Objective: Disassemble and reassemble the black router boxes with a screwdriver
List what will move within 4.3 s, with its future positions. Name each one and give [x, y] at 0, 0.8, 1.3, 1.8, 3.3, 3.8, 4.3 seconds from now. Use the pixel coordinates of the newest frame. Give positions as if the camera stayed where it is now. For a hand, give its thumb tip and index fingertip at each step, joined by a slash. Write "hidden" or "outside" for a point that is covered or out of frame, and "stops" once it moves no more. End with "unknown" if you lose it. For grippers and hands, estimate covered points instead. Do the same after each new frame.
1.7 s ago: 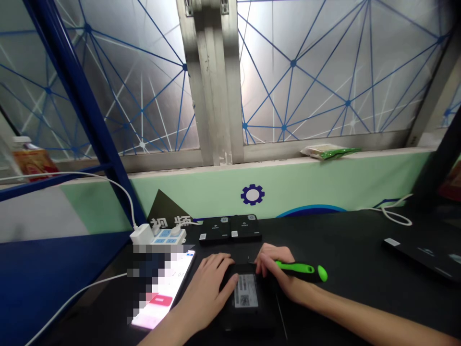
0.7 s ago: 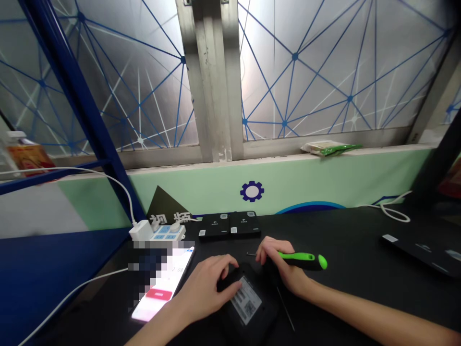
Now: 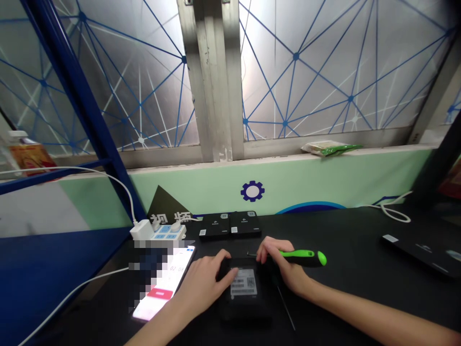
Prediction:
bright green and black screwdriver: [298, 256] [296, 231] [253, 225] [261, 227] [258, 231] [263, 234] [257, 227]
left hand: [236, 268]/[231, 262] [228, 260]/[232, 260] stops
right hand: [266, 241]/[269, 267] [266, 227]/[280, 259] [242, 243]/[251, 248] [254, 250]/[255, 256] [256, 254]/[251, 260] [250, 260]/[255, 260] [252, 254]/[257, 259]

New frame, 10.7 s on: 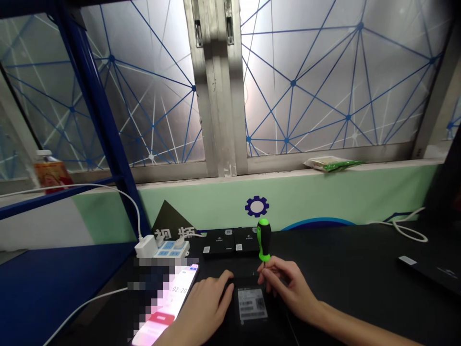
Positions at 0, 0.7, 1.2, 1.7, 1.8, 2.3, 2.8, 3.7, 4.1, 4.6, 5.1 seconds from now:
black router box: [253, 309] [253, 311] [254, 311] [254, 311] [254, 311] [254, 311] [253, 325] [256, 328] [258, 324] [258, 318] [258, 319]
bright green and black screwdriver: [264, 243] [282, 248] [296, 281] [297, 281] [298, 282] [303, 274] [311, 252] [280, 240] [281, 253] [283, 266] [286, 274]
left hand: [230, 285]/[233, 281] [231, 284]/[233, 283] [235, 287]/[234, 281] [235, 286]/[233, 281] [235, 287]/[233, 281] [238, 291]/[225, 295] [243, 303]/[230, 304] [252, 332]/[256, 299] [254, 343]/[257, 288] [255, 340]/[257, 286] outside/[256, 287]
right hand: [262, 270]/[259, 275] [271, 261]/[262, 265] [266, 261]/[262, 274] [263, 268]/[262, 285] [264, 267]/[261, 283] [269, 258]/[267, 275] [284, 244]/[284, 261] [276, 241]/[274, 246] [282, 256]/[277, 240] [289, 271]/[276, 256] [280, 275]/[288, 283]

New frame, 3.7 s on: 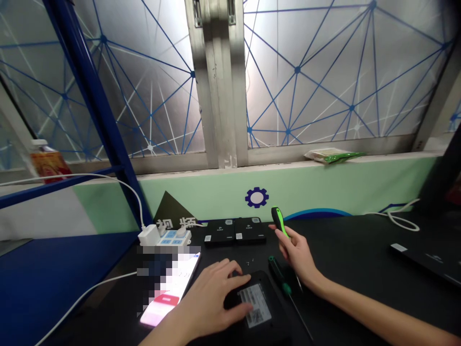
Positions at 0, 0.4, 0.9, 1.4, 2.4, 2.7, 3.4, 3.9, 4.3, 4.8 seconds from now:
black router box: [255, 308] [257, 304] [257, 299] [257, 300] [257, 300] stops
bright green and black screwdriver: [281, 227] [280, 240] [283, 252] [287, 259] stops
dark green screwdriver: [284, 284] [284, 284] [284, 284] [284, 284] [278, 272] [279, 264] [295, 223] [281, 221] [272, 226] [272, 221]
left hand: [251, 311]/[255, 282] [253, 320]/[256, 273] [254, 317]/[256, 271] outside/[255, 272] outside/[255, 272] outside/[255, 272] [252, 341]/[258, 272] stops
right hand: [275, 230]/[272, 234] [280, 244]/[275, 230] [287, 257]/[274, 245] [278, 261]/[285, 268] [280, 278]/[294, 291] [278, 268]/[295, 282] [294, 230]/[294, 228] [267, 205]/[275, 218] [256, 206]/[274, 219] [257, 197]/[264, 209]

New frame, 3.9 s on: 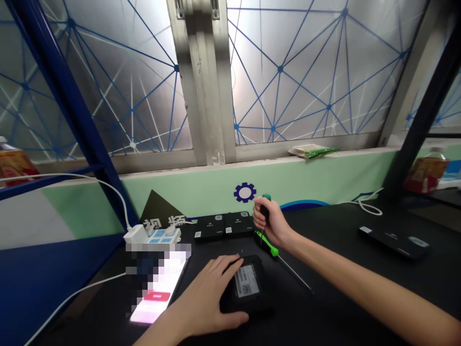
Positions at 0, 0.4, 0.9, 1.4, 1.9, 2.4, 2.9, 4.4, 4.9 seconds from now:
dark green screwdriver: [265, 211] [257, 216] [257, 213] [255, 213] [257, 219] [256, 224] stops
left hand: [244, 322]/[246, 262] [245, 323]/[248, 262] [245, 324]/[247, 262] [245, 323]/[248, 261] [246, 321]/[248, 260] [246, 321]/[248, 261] [243, 327]/[248, 260] [241, 340]/[250, 267] [241, 342]/[250, 271]
right hand: [254, 199]/[261, 210] [244, 200]/[260, 211] [244, 192]/[251, 203] [243, 194]/[247, 201] [244, 202]/[262, 206] [242, 202]/[259, 210] [240, 203]/[255, 210] [246, 205]/[257, 210] [239, 201]/[254, 213]

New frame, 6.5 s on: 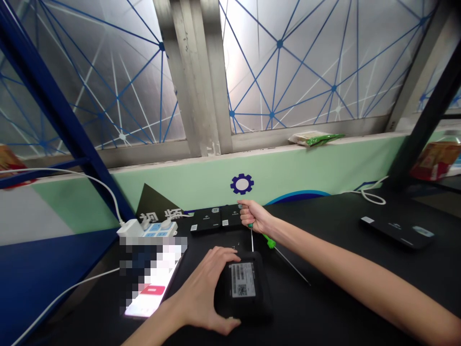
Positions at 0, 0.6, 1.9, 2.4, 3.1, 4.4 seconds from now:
black router cover with label: hidden hidden hidden hidden [243, 278] [223, 229]
dark green screwdriver: [251, 223] [256, 203] [251, 231] hidden hidden [269, 262]
left hand: [233, 326]/[240, 265] [236, 326]/[239, 253] [214, 262]/[209, 277] [215, 259]/[211, 274] [212, 261]/[211, 275] [219, 263]/[211, 283]
right hand: [238, 202]/[250, 206] [248, 187]/[253, 194] [248, 233]/[253, 248] [244, 246]/[242, 247] [253, 318]/[233, 265] [228, 245]/[221, 222]

